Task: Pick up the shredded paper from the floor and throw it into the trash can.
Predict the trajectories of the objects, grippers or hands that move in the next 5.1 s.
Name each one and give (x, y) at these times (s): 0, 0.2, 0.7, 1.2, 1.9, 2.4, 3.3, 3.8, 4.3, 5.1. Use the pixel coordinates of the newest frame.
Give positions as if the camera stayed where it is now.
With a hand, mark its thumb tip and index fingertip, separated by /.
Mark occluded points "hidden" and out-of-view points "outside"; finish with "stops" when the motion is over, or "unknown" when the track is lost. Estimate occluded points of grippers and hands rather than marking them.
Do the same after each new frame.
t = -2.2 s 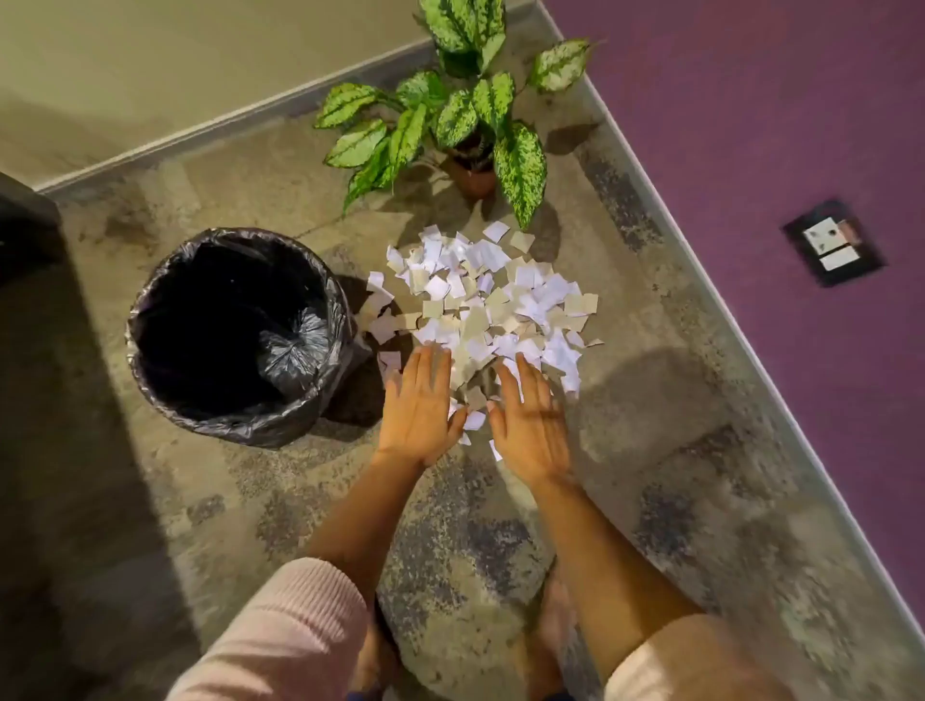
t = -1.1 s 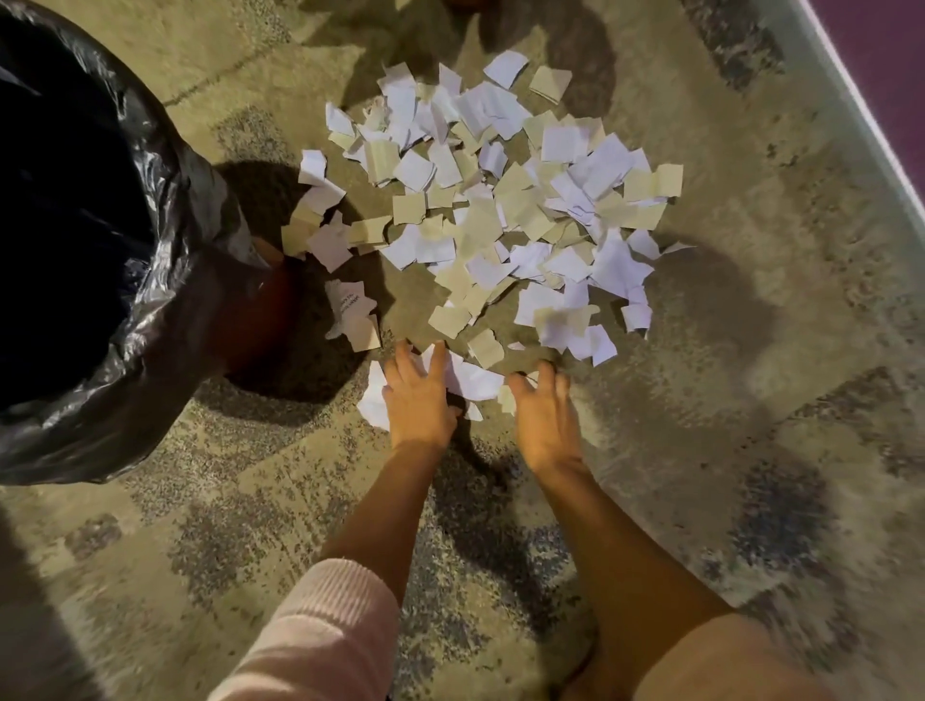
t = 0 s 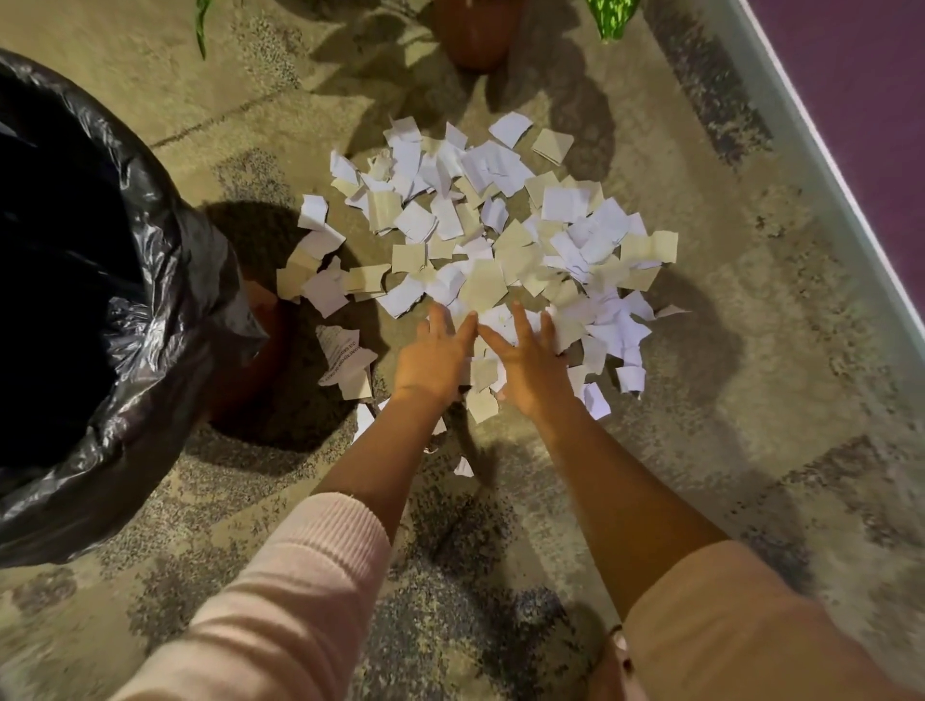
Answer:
handful of torn paper scraps: (486, 335) (485, 338) (475, 344) (467, 296) (356, 156) (134, 195) (207, 296) (203, 311) (169, 343) (169, 343)
left hand: (443, 380)/(467, 314) (451, 372)/(465, 341) (440, 377)/(451, 359) (412, 343)/(424, 330) outside/(70, 155) outside outside outside (86, 306)/(108, 174) (405, 319)/(402, 201)
right hand: (508, 377)/(481, 324) (514, 372)/(477, 341) (508, 369)/(494, 361) (506, 347)/(487, 323) (281, 129)/(223, 96) outside outside outside (239, 302)/(204, 167) (459, 325)/(449, 229)

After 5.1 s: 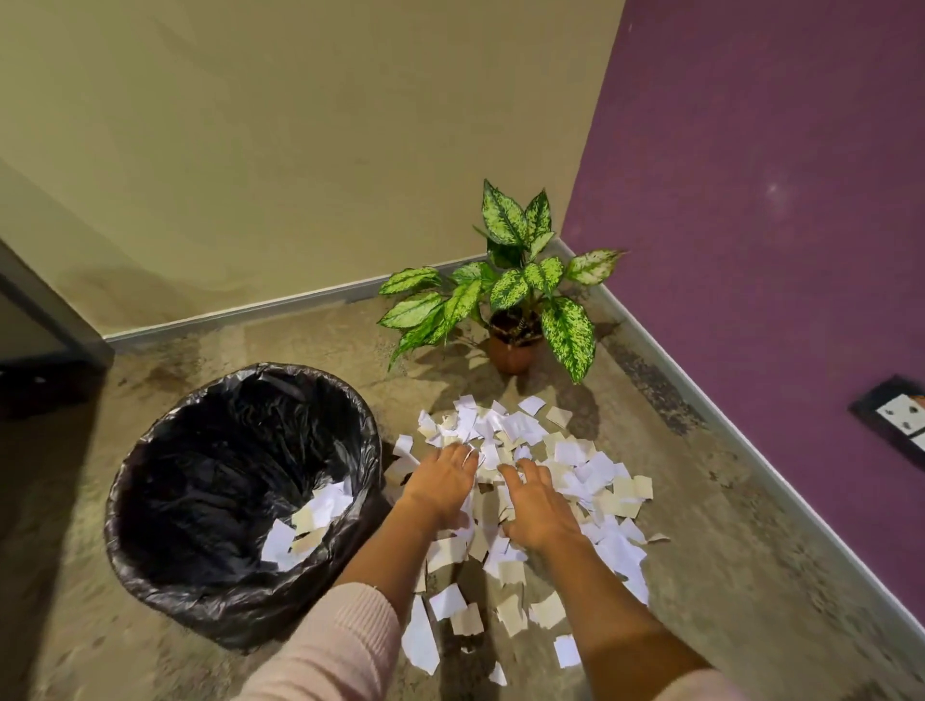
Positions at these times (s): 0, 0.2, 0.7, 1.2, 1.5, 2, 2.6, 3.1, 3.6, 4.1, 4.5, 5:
handful of torn paper scraps: hidden hidden (473, 521) (474, 519) (475, 520) (472, 519) (474, 470) (372, 416) (232, 464) (250, 477) (264, 490) (292, 517)
left hand: (469, 514)/(475, 443) (468, 516)/(469, 444) (454, 558)/(462, 480) (458, 559)/(475, 489) (449, 515)/(460, 500) (452, 517)/(454, 506) (444, 482)/(451, 479) (345, 446)/(350, 429) (186, 512)/(204, 478) (207, 501)/(227, 478) (224, 508)/(240, 472) (262, 521)/(259, 462)
right hand: (504, 520)/(500, 460) (493, 518)/(491, 461) (484, 564)/(486, 494) (484, 559)/(476, 490) (483, 558)/(480, 504) (496, 534)/(486, 510) (490, 486)/(481, 468) (384, 439)/(376, 400) (276, 473)/(252, 441) (294, 488)/(279, 474) (290, 505)/(274, 454) (302, 497)/(289, 441)

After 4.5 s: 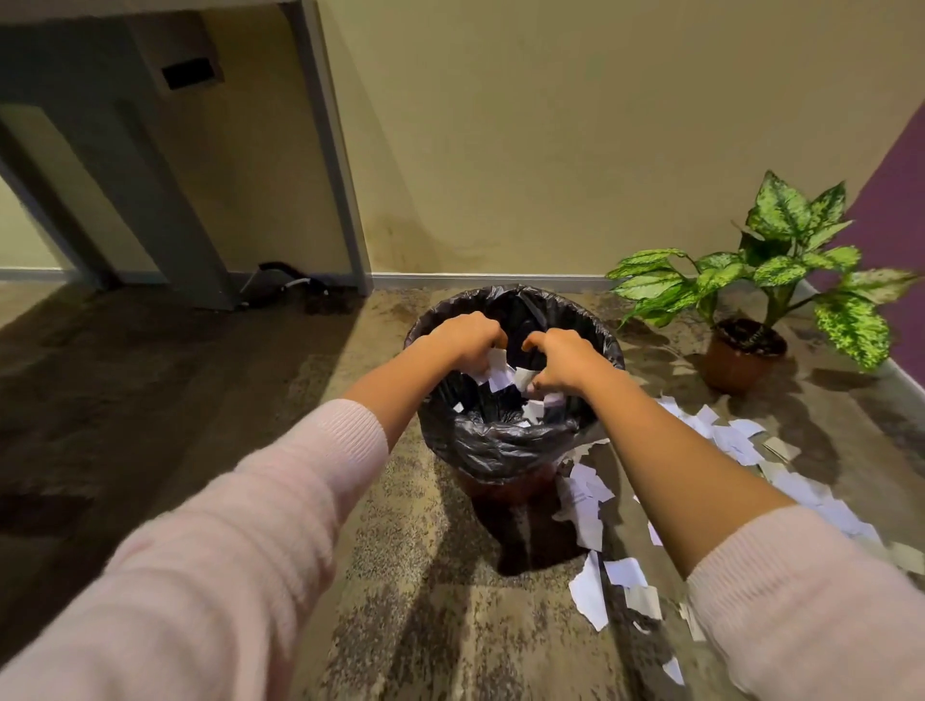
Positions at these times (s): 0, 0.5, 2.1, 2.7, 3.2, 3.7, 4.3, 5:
handful of torn paper scraps: (509, 376) (526, 406) hidden hidden hidden hidden hidden hidden
handful of torn paper scraps: hidden hidden (687, 435) (683, 431) (683, 436) (685, 452) (696, 496) (754, 419)
left hand: (478, 378)/(492, 357) (509, 394)/(508, 355) (614, 491)/(619, 439) (670, 466)/(639, 395) (657, 471)/(664, 414) (666, 471)/(674, 445) (667, 487)/(672, 487) (709, 411)/(720, 413)
right hand: (533, 390)/(526, 348) (552, 381)/(547, 336) (686, 503)/(682, 475) (690, 464)/(720, 429) (683, 479)/(703, 416) (681, 483)/(680, 451) (718, 508)/(698, 500) (775, 436)/(750, 433)

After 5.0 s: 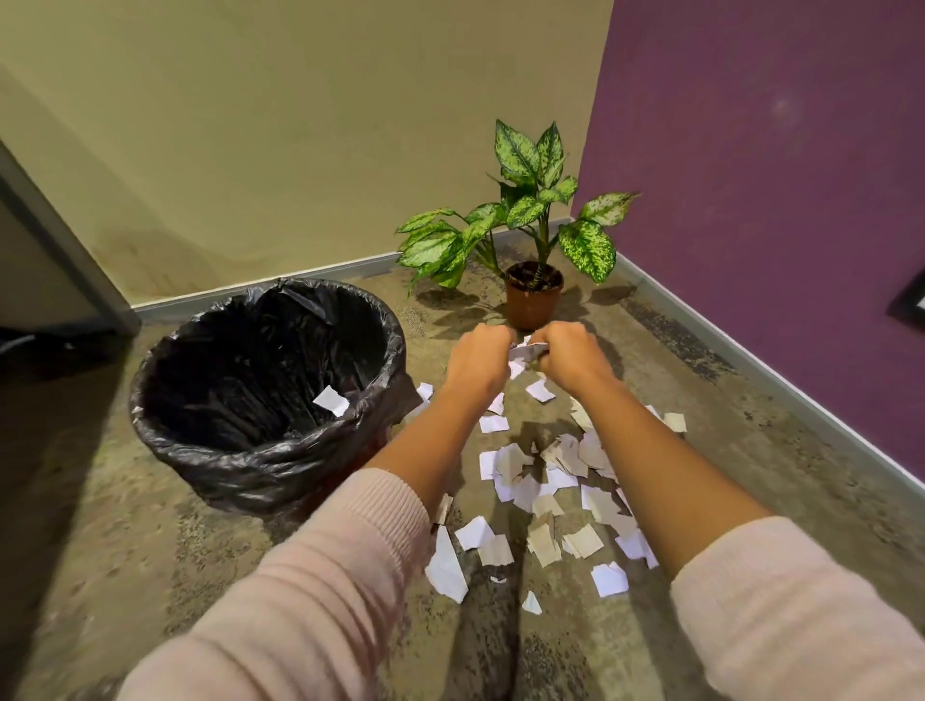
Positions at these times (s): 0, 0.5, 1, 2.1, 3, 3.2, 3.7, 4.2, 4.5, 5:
handful of torn paper scraps: (523, 353) (385, 290) (316, 352) hidden hidden hidden hidden hidden hidden hidden
handful of torn paper scraps: hidden hidden hidden hidden hidden (442, 430) (437, 426) (482, 439) stops
left hand: (493, 356)/(503, 355) (347, 287)/(359, 285) (297, 377)/(306, 346) (460, 346)/(458, 316) (466, 471)/(430, 403) (466, 473)/(425, 401) (469, 477)/(437, 412) (497, 464)/(481, 438) (480, 423)/(467, 418) (481, 431)/(454, 397)
right hand: (548, 361)/(530, 365) (407, 308)/(396, 309) (337, 351)/(316, 328) (483, 345)/(469, 315) (483, 435)/(465, 409) (462, 416)/(449, 399) (453, 420)/(433, 404) (496, 433)/(479, 431) (502, 417)/(495, 407) (485, 430)/(480, 407)

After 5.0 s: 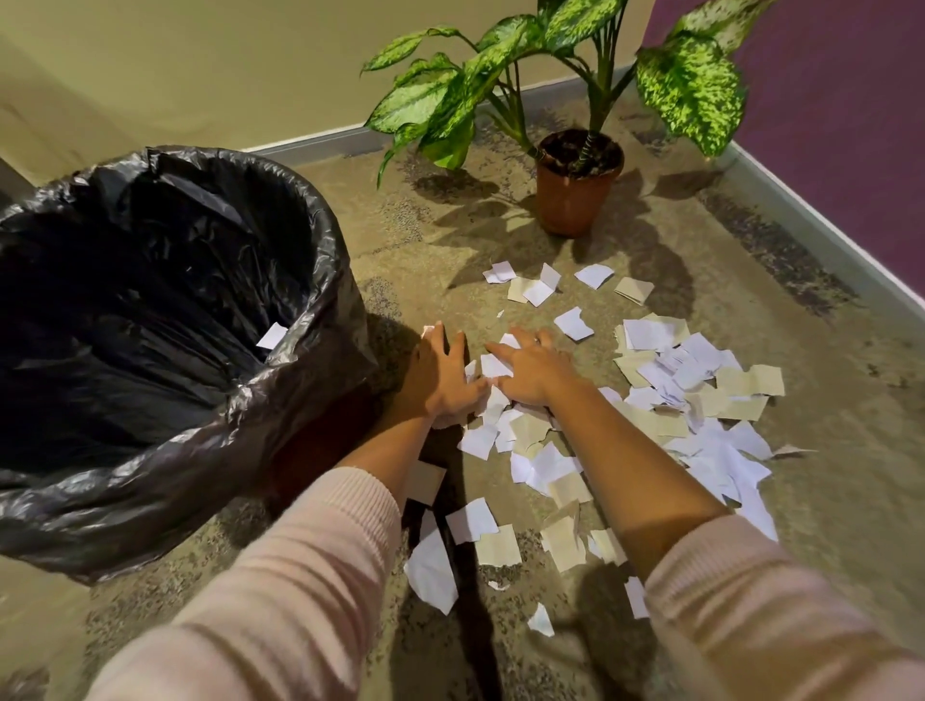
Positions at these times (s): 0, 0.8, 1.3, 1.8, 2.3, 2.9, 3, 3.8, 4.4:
handful of torn paper scraps: (496, 393) (514, 460) (513, 455) (515, 458) (518, 478) (537, 431) (548, 388) (168, 231) (208, 387)
left hand: (490, 378)/(456, 329) (528, 517)/(502, 404) (489, 512)/(504, 382) (501, 497)/(500, 419) (490, 486)/(495, 482) (511, 428)/(511, 425) (509, 401)/(521, 405) (126, 232)/(125, 238) (200, 360)/(174, 310)
right hand: (494, 378)/(490, 343) (521, 455)/(505, 408) (542, 531)/(506, 411) (548, 515)/(510, 439) (552, 496)/(538, 463) (594, 419)/(579, 413) (607, 397)/(587, 401) (217, 225)/(221, 221) (170, 301)/(182, 291)

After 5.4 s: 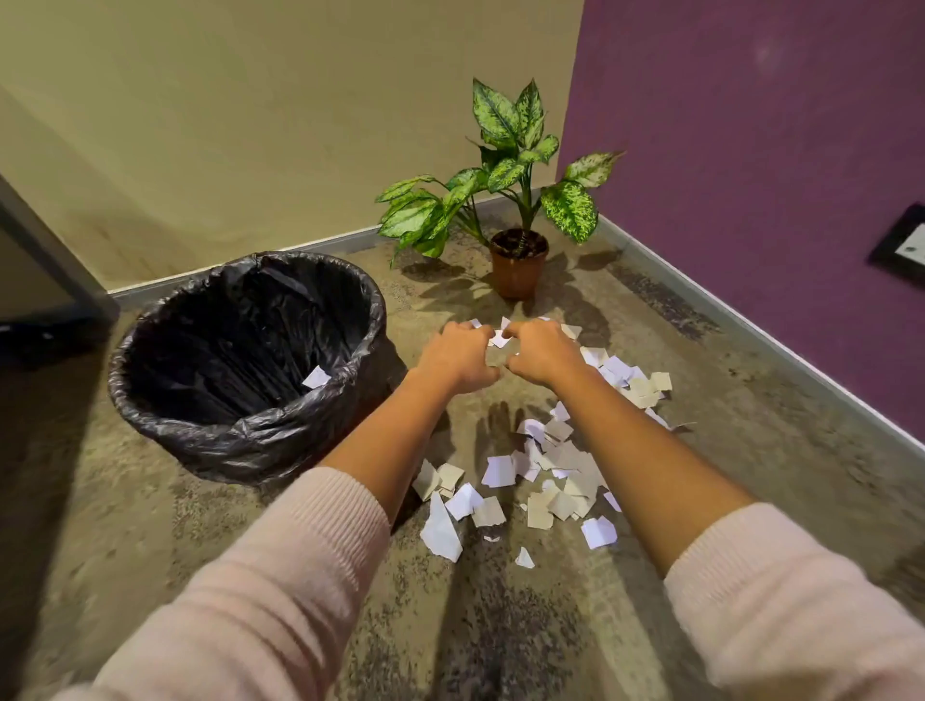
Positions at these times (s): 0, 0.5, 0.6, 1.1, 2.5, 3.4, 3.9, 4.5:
handful of torn paper scraps: (484, 499) (471, 503) (467, 502) (479, 501) (568, 459) (565, 453) (527, 345) (316, 186)
left hand: (500, 369)/(488, 331) (449, 548)/(456, 445) (446, 557)/(457, 453) (453, 510)/(460, 495) (545, 498)/(557, 439) (540, 475)/(545, 458) (502, 356)/(506, 348) (315, 233)/(321, 218)
right hand: (510, 360)/(505, 335) (482, 487)/(469, 457) (477, 510)/(461, 477) (494, 514)/(491, 497) (574, 489)/(571, 445) (580, 467)/(569, 458) (540, 355)/(532, 350) (360, 209)/(346, 204)

